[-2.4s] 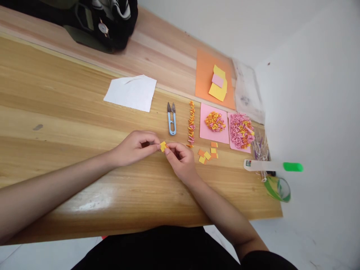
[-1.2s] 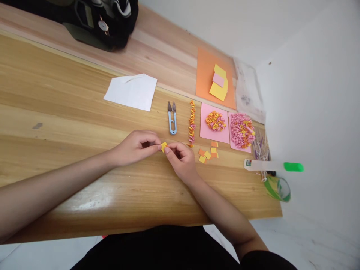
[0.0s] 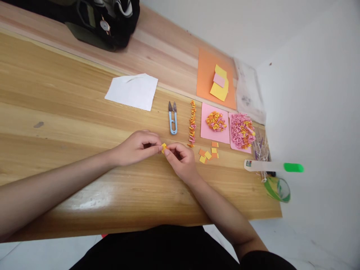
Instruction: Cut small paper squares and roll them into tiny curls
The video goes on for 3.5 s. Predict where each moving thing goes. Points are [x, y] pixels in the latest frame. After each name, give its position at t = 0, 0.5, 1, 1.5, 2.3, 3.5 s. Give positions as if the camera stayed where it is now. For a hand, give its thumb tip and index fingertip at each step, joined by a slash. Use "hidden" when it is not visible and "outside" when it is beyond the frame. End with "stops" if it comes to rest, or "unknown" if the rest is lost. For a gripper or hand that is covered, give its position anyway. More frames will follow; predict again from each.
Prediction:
left hand: [164, 146]/[157, 155] [164, 146]/[157, 154] [164, 148]/[158, 154] [164, 148]/[160, 151] [164, 148]/[160, 150] [165, 145]/[162, 147]

